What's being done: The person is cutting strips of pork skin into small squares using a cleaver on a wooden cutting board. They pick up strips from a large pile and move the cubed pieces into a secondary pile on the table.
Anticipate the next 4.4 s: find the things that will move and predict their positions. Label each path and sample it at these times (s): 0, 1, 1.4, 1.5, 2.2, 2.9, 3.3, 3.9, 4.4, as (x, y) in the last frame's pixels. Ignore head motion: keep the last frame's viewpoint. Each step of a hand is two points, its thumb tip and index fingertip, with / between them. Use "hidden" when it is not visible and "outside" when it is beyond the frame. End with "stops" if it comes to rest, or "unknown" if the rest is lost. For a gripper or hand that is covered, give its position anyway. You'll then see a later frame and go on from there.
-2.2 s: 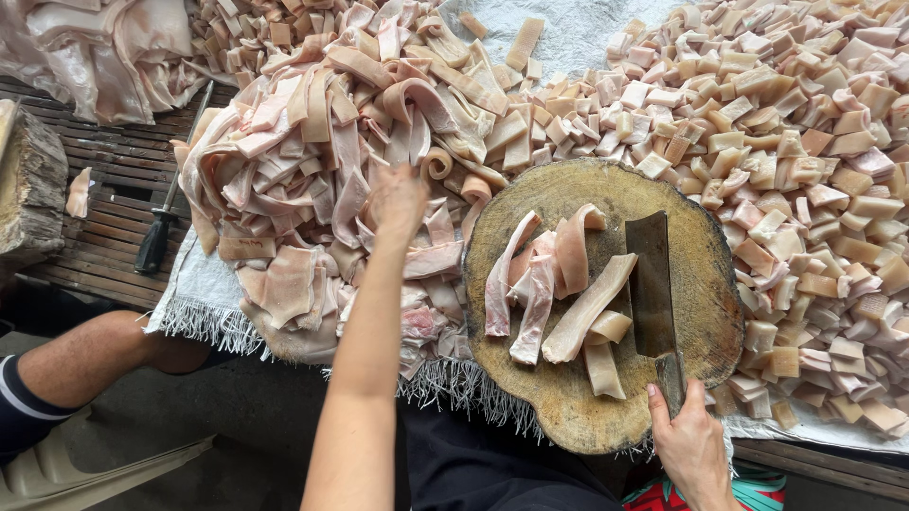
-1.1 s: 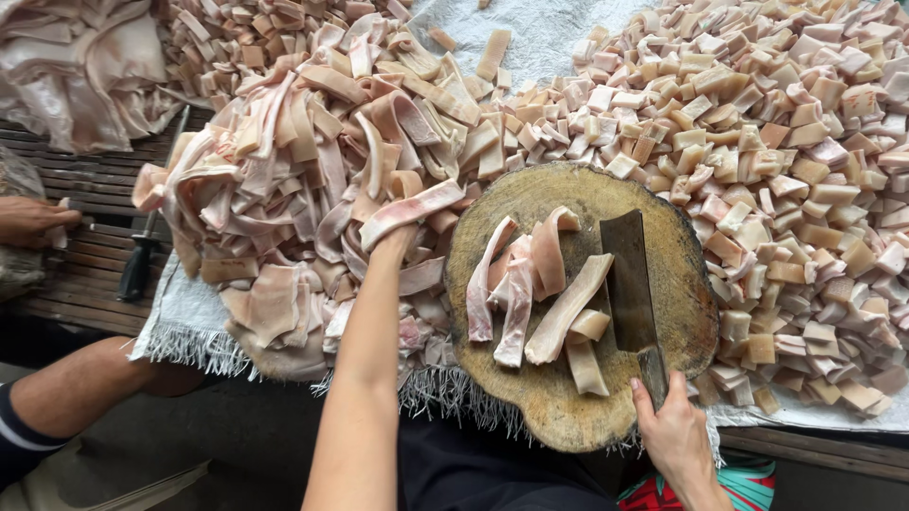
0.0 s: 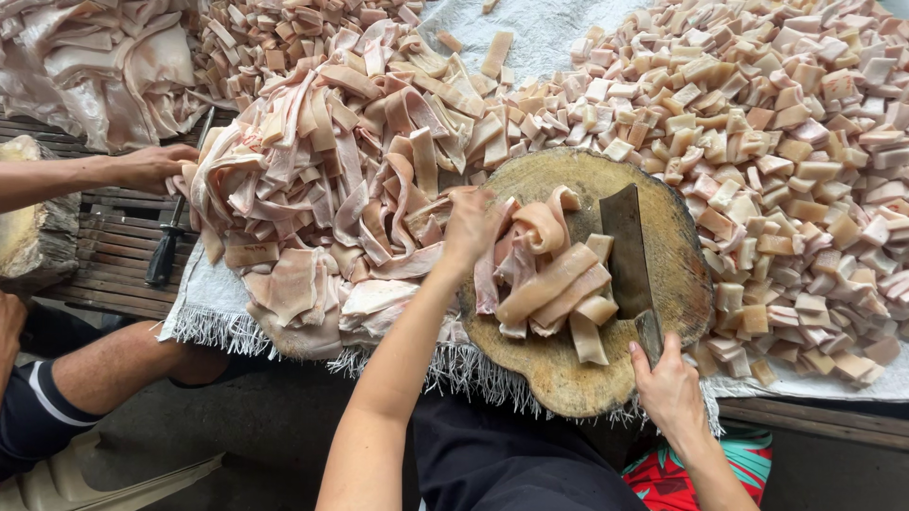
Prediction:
steel cleaver: (629, 267) (624, 263) (599, 253) (597, 251) (716, 313) (756, 248) (702, 271) (692, 265) (692, 268)
pale pork skin strip: hidden hidden (504, 199) (549, 216) (587, 286) (652, 282) (652, 278) (652, 272) (664, 268)
left hand: (504, 207)/(488, 192) (427, 208)/(416, 201) (501, 226)/(504, 207) (539, 252)/(548, 230) (575, 302)/(555, 257) (624, 284)/(624, 261) (625, 278)/(617, 264) (626, 264)/(619, 258) (640, 262)/(632, 252)
right hand: (632, 342)/(659, 341) (632, 342)/(654, 341) (599, 331)/(613, 331) (605, 334)/(615, 334) (708, 397)/(722, 401) (746, 364)/(765, 354) (710, 355)/(724, 354) (698, 345)/(720, 341) (697, 344)/(720, 340)

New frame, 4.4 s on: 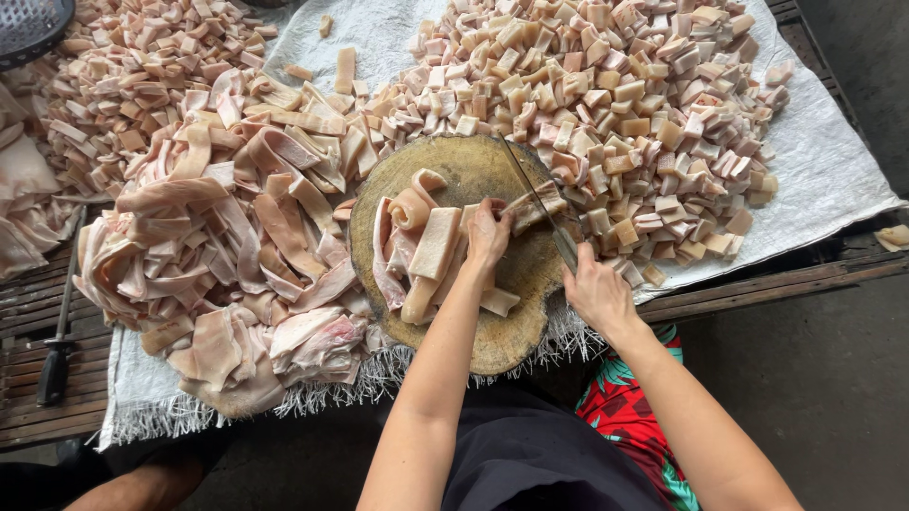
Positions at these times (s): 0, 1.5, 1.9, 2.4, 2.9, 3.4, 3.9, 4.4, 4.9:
steel cleaver: (538, 202) (533, 194) (529, 261) (548, 217) (581, 189) (545, 225) (544, 222) (538, 201) (548, 164)
pale pork skin strip: (527, 210) (507, 217) (538, 204) hidden hidden hidden hidden hidden hidden
folded pork skin strip: (498, 299) (498, 299) (498, 299) (476, 268) (519, 216) (503, 213) (517, 217) (505, 219) (519, 215)
left hand: (509, 212)/(503, 206) (496, 220)/(491, 205) (473, 288)/(471, 262) (446, 232)/(469, 241) (522, 213)/(524, 202) (502, 206)/(509, 218) (492, 220)/(501, 224) (483, 233)/(488, 233) (498, 207)/(507, 222)
right hand: (564, 263)/(581, 253) (561, 257)/(571, 258) (573, 322)/(585, 305) (588, 292)/(601, 282) (605, 255)/(619, 251) (578, 300)/(591, 288) (576, 293)/(595, 276) (564, 270)/(581, 263) (575, 257)/(589, 239)

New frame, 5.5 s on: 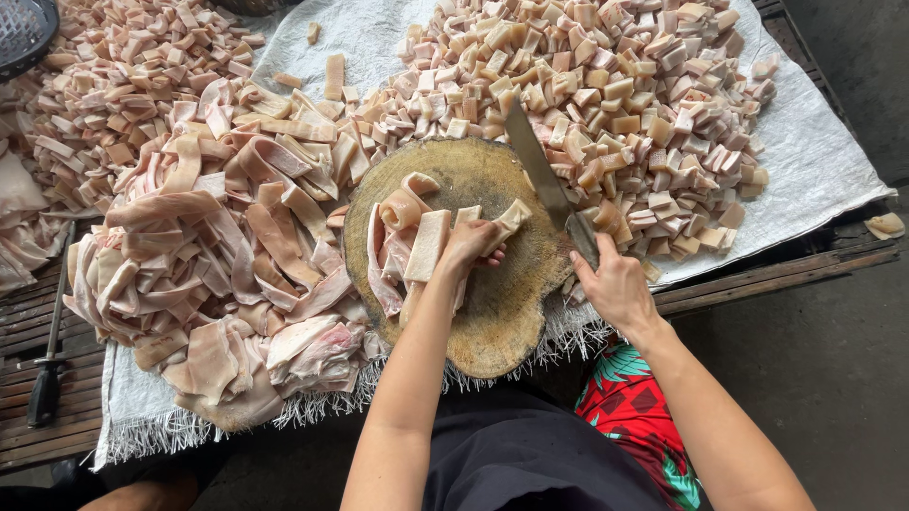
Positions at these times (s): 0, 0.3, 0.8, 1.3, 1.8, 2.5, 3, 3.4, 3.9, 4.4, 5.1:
steel cleaver: (545, 177) (529, 202) (528, 161) (543, 148) (534, 166) (533, 180) (547, 212) (554, 211) (556, 208) (530, 209) (531, 198)
wide pale pork skin strip: (428, 244) (428, 244) (428, 244) (428, 244) (428, 244) (428, 244) (428, 244) (450, 232) (509, 231) stops
left hand: (494, 226)/(502, 227) (503, 216)/(497, 210) (503, 221)/(497, 207) (501, 221)/(498, 214) (502, 219)/(503, 212) (482, 223)/(481, 206) (438, 270)/(398, 254) (453, 256)/(441, 249) (493, 230)/(489, 228) (491, 231)/(482, 231) (496, 222)/(486, 223)
right hand: (576, 256)/(585, 246) (559, 263)/(575, 249) (562, 252)/(576, 245) (570, 252)/(582, 245) (565, 255)/(579, 238) (570, 266)/(581, 256) (583, 273)/(595, 266) (576, 284)/(596, 270) (580, 275)/(594, 274) (561, 271)/(578, 267) (566, 258)/(580, 255)

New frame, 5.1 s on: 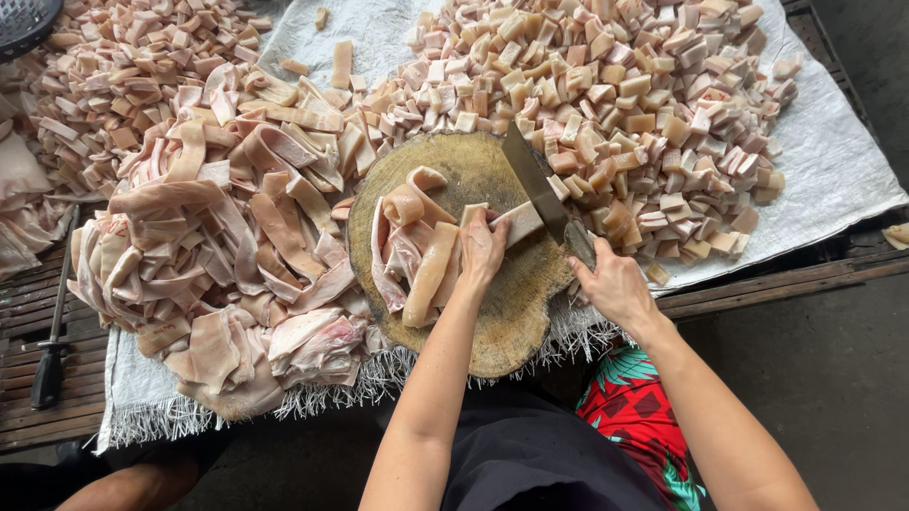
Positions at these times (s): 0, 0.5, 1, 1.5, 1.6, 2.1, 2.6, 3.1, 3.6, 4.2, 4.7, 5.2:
steel cleaver: (541, 194) (535, 200) (536, 161) (558, 128) (549, 134) (555, 170) (556, 193) (566, 204) (564, 205) (574, 202) (566, 200) (541, 206)
wide pale pork skin strip: (520, 221) (525, 217) (534, 205) (543, 198) (542, 197) (535, 199) hidden hidden hidden hidden hidden hidden
long pinkish pork skin strip: (470, 220) (470, 220) (470, 220) (470, 220) (470, 220) (470, 220) (470, 220) (479, 228) (486, 242) (533, 254) (513, 240) (509, 240)
left hand: (504, 218)/(494, 218) (509, 212)/(500, 210) (519, 204)/(511, 201) (529, 199)/(523, 192) (528, 200)/(521, 192) (476, 209)/(479, 196) (452, 285)/(459, 248) (481, 244)/(470, 246) (486, 265)/(459, 254) (506, 264)/(512, 250) (470, 244)/(462, 237) (467, 250)/(460, 242)
right hand: (576, 258)/(589, 254) (568, 258)/(583, 254) (563, 246)/(581, 238) (586, 234)/(600, 230) (577, 241)/(591, 242) (585, 257)/(597, 251) (585, 257)/(602, 257) (586, 276)/(604, 276) (584, 278)/(604, 272) (591, 277)/(609, 270) (587, 269)/(603, 265) (574, 265)/(591, 263)

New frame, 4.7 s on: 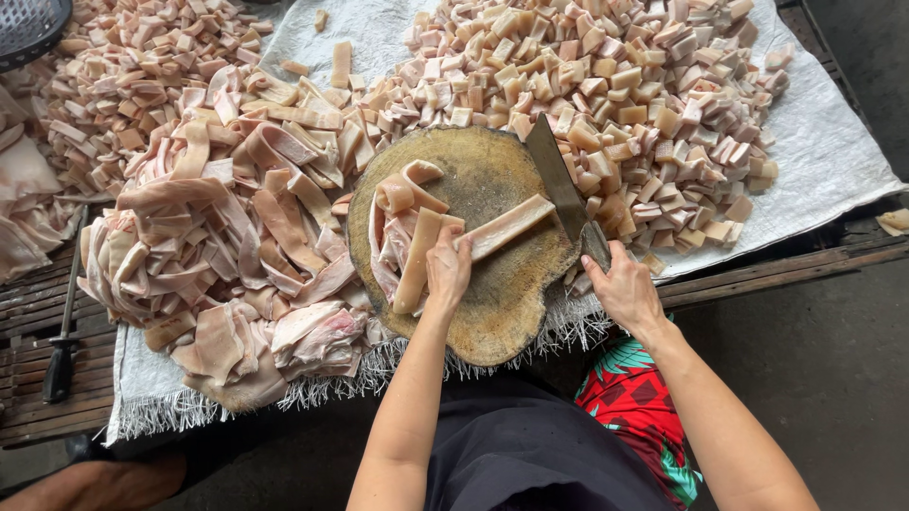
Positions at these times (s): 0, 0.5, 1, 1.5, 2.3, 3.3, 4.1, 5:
steel cleaver: (561, 189) (537, 197) (536, 184) (536, 144) (537, 197) (534, 162) (532, 203) (595, 106)
long pinkish pork skin strip: (507, 227) (506, 228) (511, 212) (514, 209) (523, 210) (520, 211) (512, 214) hidden
long tan pork skin strip: (418, 261) (418, 261) (418, 261) (418, 261) (418, 261) (418, 261) (425, 254) (470, 206)
left hand: (468, 236)/(460, 229) (465, 242)/(458, 234) (476, 226)/(470, 221) (484, 220)/(479, 215) (493, 216)/(488, 210) (500, 219)/(495, 209) (444, 231)/(441, 221) (484, 246)/(472, 209)
right hand: (583, 256)/(599, 253) (571, 254)/(587, 252) (562, 245)/(582, 240) (572, 240)/(588, 241) (570, 257)/(584, 257) (566, 250)/(580, 243) (573, 280)/(588, 269) (612, 186)/(628, 189)

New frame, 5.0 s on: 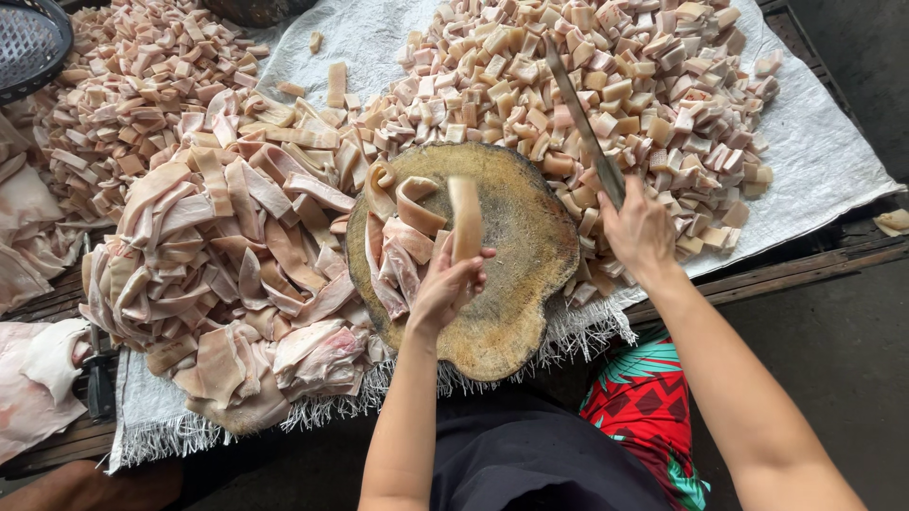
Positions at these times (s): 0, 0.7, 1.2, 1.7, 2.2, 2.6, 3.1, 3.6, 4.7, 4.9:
steel cleaver: (584, 121) (572, 187) (546, 200) (539, 203) (528, 216) (520, 164) (521, 186) (511, 213) (547, 238) (561, 161)
long tan pork skin strip: (464, 223) (509, 238) (507, 239) (508, 232) (514, 228) (515, 224) (519, 221) (524, 218) (534, 208) (561, 152)
left hand: (480, 260)/(468, 224) (472, 255)/(469, 249) (477, 259)/(471, 253) (481, 249)/(473, 241) (484, 244)/(478, 238) (489, 237)/(485, 233) (491, 238)/(485, 236) (488, 242)/(484, 233) (453, 283)/(427, 255) (451, 288)/(429, 250)
right hand: (604, 197)/(619, 200) (595, 269)/(612, 264) (579, 265)/(593, 264) (574, 267)/(589, 267) (557, 270)/(577, 268) (559, 260)/(573, 259) (558, 264)/(571, 257) (545, 274)/(564, 269) (597, 279)/(611, 266) (609, 207)/(633, 208)

